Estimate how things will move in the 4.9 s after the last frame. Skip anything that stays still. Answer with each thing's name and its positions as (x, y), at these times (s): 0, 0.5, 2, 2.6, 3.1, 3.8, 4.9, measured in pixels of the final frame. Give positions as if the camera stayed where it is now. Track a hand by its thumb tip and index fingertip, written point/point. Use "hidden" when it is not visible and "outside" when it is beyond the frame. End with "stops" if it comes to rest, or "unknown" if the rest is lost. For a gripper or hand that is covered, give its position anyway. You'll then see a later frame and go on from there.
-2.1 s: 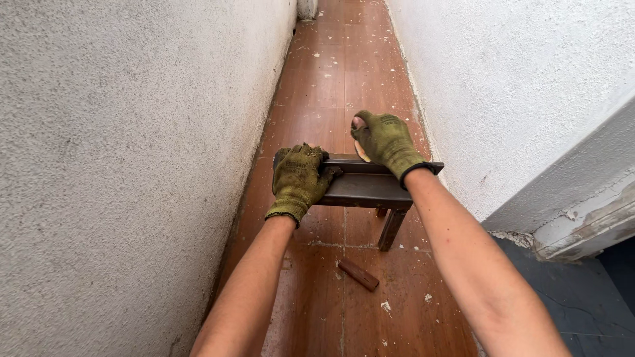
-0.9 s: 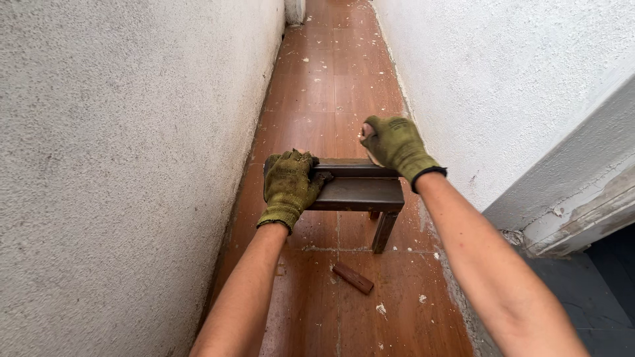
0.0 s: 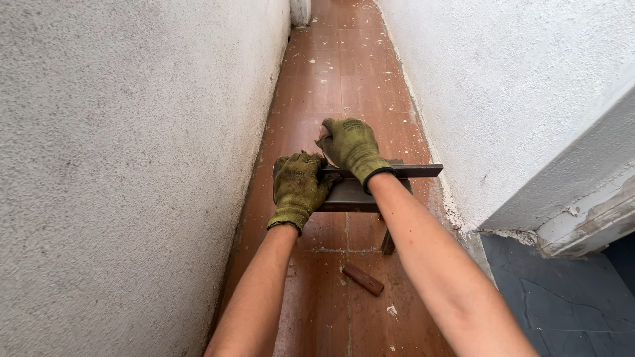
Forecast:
small yellow-orange abrasive disc: (330, 157) (417, 159) (419, 155) (410, 154) (331, 153) (347, 157) (437, 157)
right hand: (325, 131)/(330, 130) (403, 136)/(409, 135) (409, 125)/(417, 135) (404, 127)/(408, 131) (322, 122)/(329, 128) (340, 136)/(348, 136) (427, 139)/(430, 143)

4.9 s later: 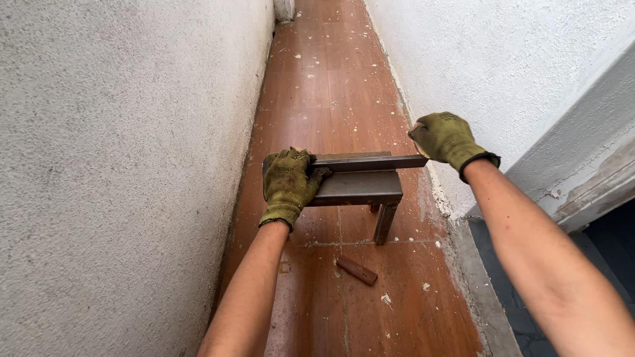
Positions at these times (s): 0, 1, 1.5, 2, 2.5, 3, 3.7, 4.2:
small yellow-orange abrasive disc: (422, 148) (401, 148) (357, 155) (320, 152) (408, 150) (394, 149) (374, 147) hidden
right hand: (412, 130)/(415, 134) (391, 125)/(395, 132) (346, 134)/(356, 144) (312, 130)/(317, 124) (402, 125)/(407, 128) (312, 155)/(322, 153) (363, 131)/(366, 149) (345, 102)/(320, 113)

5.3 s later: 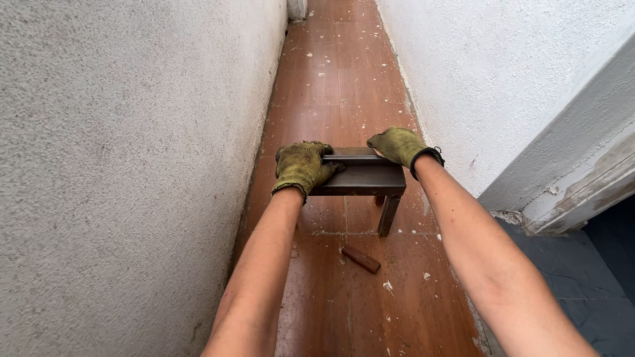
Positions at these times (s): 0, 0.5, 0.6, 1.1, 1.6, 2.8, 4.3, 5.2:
long dark metal bar: (355, 159) (352, 162) (353, 164) (353, 167) (352, 177) stops
small yellow-orange abrasive disc: (382, 153) (379, 155) (380, 157) (381, 159) (374, 167) (374, 172) (358, 196) (392, 181)
left hand: (343, 170)/(327, 154) (341, 176)/(327, 154) (340, 176)/(327, 154) (340, 179)/(328, 161) (335, 184)/(328, 164) (328, 190)/(315, 176) (341, 189)/(320, 172) (340, 185)/(319, 170)
right hand: (376, 147)/(383, 154) (378, 153)/(384, 157) (376, 152)/(380, 154) (381, 157)/(384, 161) (379, 164)/(383, 169) (351, 173)/(369, 168) (370, 197)/(353, 178) (398, 186)/(389, 160)

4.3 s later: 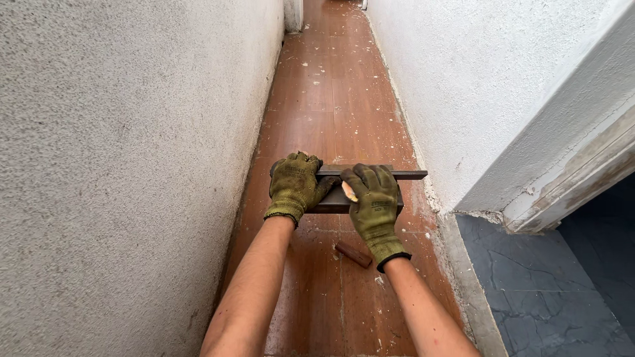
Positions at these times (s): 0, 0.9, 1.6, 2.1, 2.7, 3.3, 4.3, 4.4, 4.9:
small yellow-orange abrasive disc: (352, 189) (384, 177) (414, 163) (403, 157) (374, 152) (420, 172) (385, 178) (365, 183) (381, 176)
right hand: (363, 191)/(348, 173) (390, 182)/(382, 157) (405, 131)/(404, 154) (385, 132)/(397, 157) (365, 114)/(370, 141) (450, 161)/(426, 167) (378, 180)/(393, 164) (360, 186)/(368, 167) (367, 182)/(383, 167)

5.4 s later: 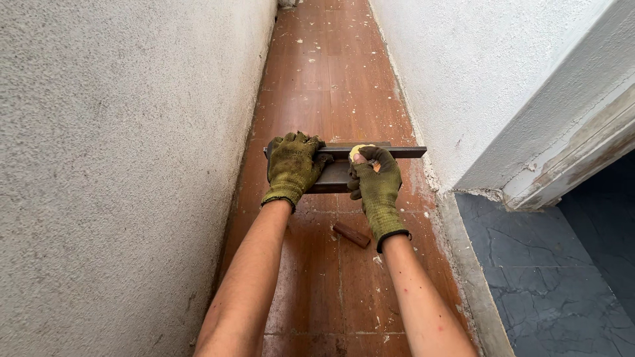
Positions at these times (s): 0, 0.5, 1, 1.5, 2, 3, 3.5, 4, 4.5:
small yellow-orange abrasive disc: (364, 158) (368, 160) (352, 159) (357, 160) (351, 165) (341, 158) (368, 158) (377, 156) (399, 153)
right hand: (357, 154)/(363, 153) (362, 157)/(369, 154) (350, 152)/(355, 149) (353, 155)/(357, 154) (344, 161)/(347, 158) (336, 157)/(339, 154) (367, 153)/(367, 147) (378, 155)/(378, 146) (400, 153)/(401, 148)

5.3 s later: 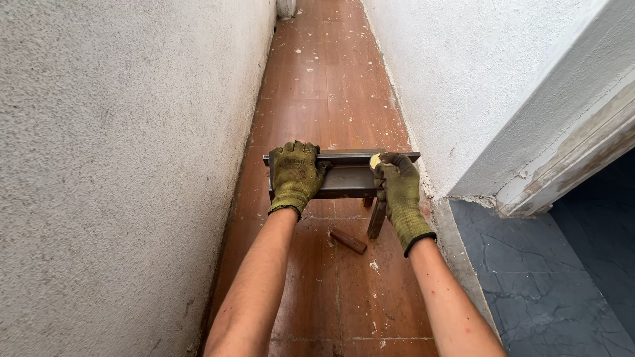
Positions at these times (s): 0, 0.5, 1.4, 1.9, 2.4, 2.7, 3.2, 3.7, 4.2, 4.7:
long dark metal bar: (341, 158) (339, 156) (341, 158) (340, 157) (336, 159) (333, 176) (316, 172) (321, 157) (318, 154) (317, 159)
small yellow-orange abrasive disc: (381, 164) (396, 160) (372, 156) (338, 139) (385, 147) (388, 188) (373, 202) (385, 167) (367, 150) (364, 152)
left hand: (328, 163)/(315, 152) (328, 162)/(313, 152) (331, 164)/(317, 156) (323, 162)/(313, 155) (320, 162)/(313, 136) (325, 138)/(290, 131) (330, 168)/(324, 172) (331, 164)/(322, 156) (324, 156)/(318, 148) (332, 164)/(321, 155)
right hand: (383, 159)/(383, 153) (396, 158)/(397, 151) (361, 149)/(367, 143) (329, 151)/(337, 129) (361, 166)/(371, 148) (360, 199)/(367, 187) (344, 211)/(355, 196) (379, 181)/(393, 156) (366, 151)/(365, 139) (364, 154)/(374, 136)

